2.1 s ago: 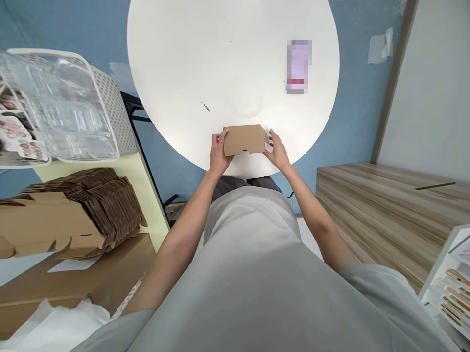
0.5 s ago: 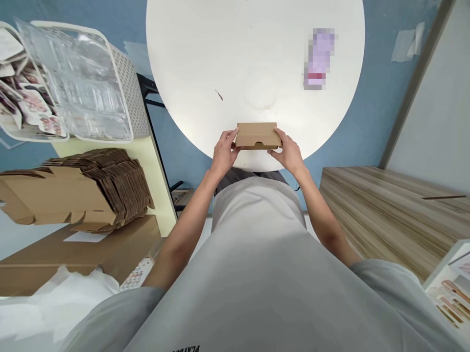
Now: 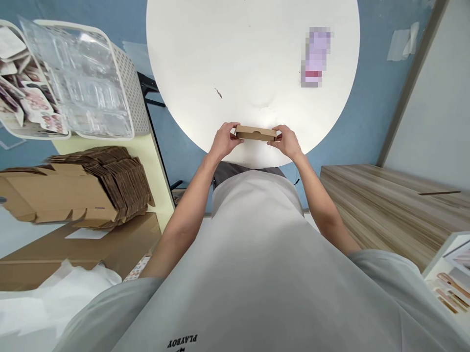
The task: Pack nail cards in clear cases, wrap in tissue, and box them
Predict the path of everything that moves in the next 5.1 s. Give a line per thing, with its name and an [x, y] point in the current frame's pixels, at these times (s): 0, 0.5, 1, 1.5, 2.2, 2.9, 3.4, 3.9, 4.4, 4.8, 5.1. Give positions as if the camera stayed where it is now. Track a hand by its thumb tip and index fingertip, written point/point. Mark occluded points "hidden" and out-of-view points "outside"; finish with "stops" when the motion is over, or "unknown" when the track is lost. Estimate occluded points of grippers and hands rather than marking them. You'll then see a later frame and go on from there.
small brown cardboard box: [256, 133] [253, 130] [253, 128] [253, 128] [254, 122] [252, 131] [251, 136] [276, 151] [298, 141] [326, 113] [333, 90]
left hand: [244, 139]/[241, 124] [239, 137]/[239, 124] [237, 130]/[239, 121] [239, 134]/[240, 125] [234, 140]/[237, 132] [242, 151]/[240, 140] [249, 168]/[244, 155] [277, 190]/[272, 172] [322, 175]/[319, 156] [367, 142]/[363, 121] [373, 131]/[369, 116]
right hand: [266, 142]/[270, 131] [269, 137]/[269, 124] [270, 130]/[270, 127] [266, 138]/[270, 126] [271, 140]/[269, 139] [269, 145]/[269, 142] [270, 152]/[270, 156] [301, 182]/[303, 189] [344, 167]/[344, 171] [399, 131]/[391, 134] [394, 123]/[387, 124]

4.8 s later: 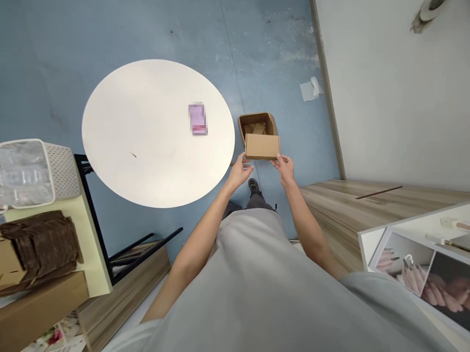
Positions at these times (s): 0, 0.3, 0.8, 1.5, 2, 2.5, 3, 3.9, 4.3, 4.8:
small brown cardboard box: [262, 147] [259, 129] [259, 129] hidden hidden hidden hidden hidden hidden hidden
clear plastic hinged case: hidden hidden hidden hidden hidden hidden outside outside [9, 196] [2, 195]
left hand: [252, 166]/[246, 151] [244, 157]/[241, 147] [216, 181]/[218, 177] [81, 259]/[94, 249] [5, 272]/[23, 262] outside/[11, 228] outside outside outside/[28, 189] outside/[5, 191]
right hand: [276, 151]/[278, 155] [270, 146]/[270, 148] [223, 166]/[224, 168] [78, 256]/[99, 247] outside/[22, 247] outside/[7, 215] outside outside outside/[27, 185] [10, 198]/[40, 180]

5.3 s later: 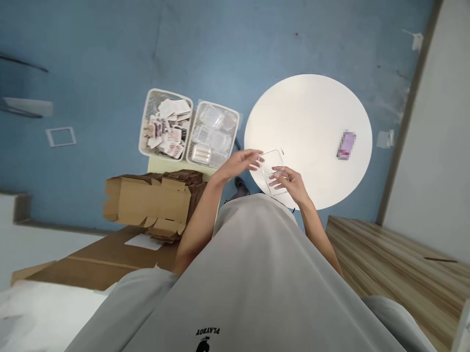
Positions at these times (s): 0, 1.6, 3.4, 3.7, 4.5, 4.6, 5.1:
clear plastic hinged case: [275, 172] [275, 165] [265, 166] [263, 165] [311, 163] [315, 164] [320, 167]
press-on nail card: hidden hidden hidden [155, 145] [304, 171] [307, 172] [314, 175]
left hand: [257, 151]/[260, 153] [167, 149]/[165, 148] unknown
right hand: [273, 173]/[270, 169] [275, 162]/[273, 161] [265, 164]/[265, 163] [264, 162]/[263, 162] [318, 162]/[300, 157] [320, 163]/[302, 157] [324, 166]/[311, 156]

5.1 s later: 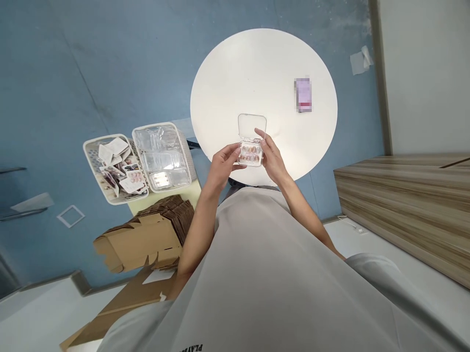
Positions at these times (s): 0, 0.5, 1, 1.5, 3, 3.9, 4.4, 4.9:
clear plastic hinged case: [251, 142] [251, 150] [231, 142] [229, 137] [236, 140] stops
press-on nail card: [250, 154] [251, 151] [232, 143] [229, 137] [236, 141] stops
white tissue wrapping sheet: hidden hidden hidden hidden hidden outside outside [193, 336]
left hand: [242, 147]/[243, 145] [250, 158]/[242, 145] [223, 160]/[217, 155] [214, 209]/[210, 205] [208, 330]/[202, 319] outside [206, 329]/[197, 322] outside
right hand: [262, 137]/[253, 131] [251, 157]/[257, 137] [231, 143]/[242, 142] [234, 136]/[239, 135] [196, 340]/[201, 320] outside [209, 327]/[224, 301] [210, 271]/[223, 259]

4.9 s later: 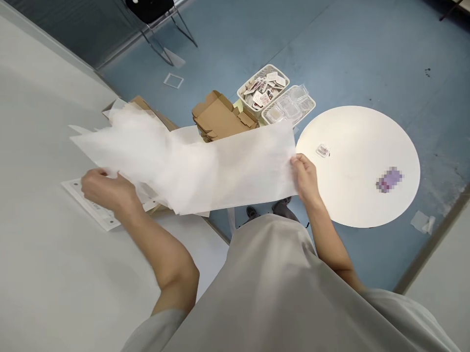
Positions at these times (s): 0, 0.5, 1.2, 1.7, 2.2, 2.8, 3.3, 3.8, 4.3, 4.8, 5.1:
clear plastic hinged case: [322, 152] [322, 152] [322, 152] [322, 152] [321, 148] [323, 166] [319, 174] [320, 174] hidden hidden hidden
press-on nail card: [322, 152] [322, 152] [322, 152] [322, 152] [320, 149] [322, 167] [318, 174] [320, 174] hidden hidden hidden
white tissue wrapping sheet: [235, 168] [310, 162] [331, 180] [330, 183] [333, 184] [333, 184] [332, 190] [335, 190] [337, 185] [327, 183] [327, 183]
left hand: [125, 162]/[115, 171] [283, 158]/[267, 143] [312, 157]/[309, 159] [311, 165]/[308, 160] [320, 152]/[316, 145] [317, 166]/[312, 163] [309, 171]/[308, 168] [310, 171]/[310, 170] [330, 179]/[330, 177] [317, 180]/[318, 176] [321, 179]/[321, 177]
right hand: [293, 155]/[291, 165] [356, 161]/[353, 171] [354, 195]/[350, 199] [354, 201]/[349, 203] [360, 205]/[358, 208] [327, 171]/[323, 175] [320, 177]/[320, 180] [319, 177]/[320, 180] [335, 176]/[328, 180] [330, 187]/[327, 188] [329, 189]/[327, 187]

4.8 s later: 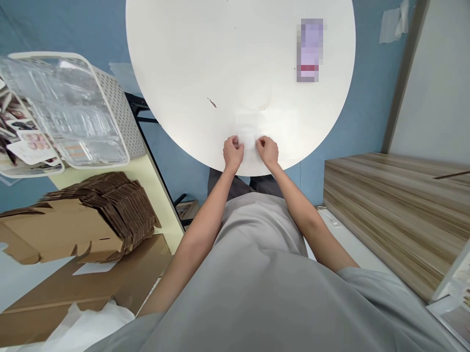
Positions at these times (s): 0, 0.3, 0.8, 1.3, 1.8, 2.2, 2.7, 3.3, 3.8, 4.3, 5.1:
white tissue wrapping sheet: [251, 140] [251, 139] [261, 135] [266, 135] [281, 139] [287, 139] [257, 129] [178, 96] [164, 103] [85, 92] [85, 92]
clear plastic hinged case: hidden hidden hidden hidden hidden hidden hidden hidden hidden [71, 129] [95, 120]
left hand: [241, 144]/[238, 137] [241, 142]/[239, 137] [264, 143]/[259, 135] [258, 144]/[256, 136] [278, 144]/[275, 139] [279, 146]/[279, 138] [251, 134]/[249, 131] [183, 114]/[178, 104] [149, 150]/[148, 142] [92, 131]/[53, 118] [105, 139]/[83, 64]
right hand: [258, 140]/[257, 143] [259, 141]/[257, 140] [266, 142]/[262, 139] [271, 139]/[271, 141] [281, 140]/[279, 140] [288, 144]/[287, 143] [258, 139]/[259, 135] [198, 99]/[196, 97] [189, 117]/[191, 118] [142, 149]/[146, 150] [68, 143]/[107, 123]

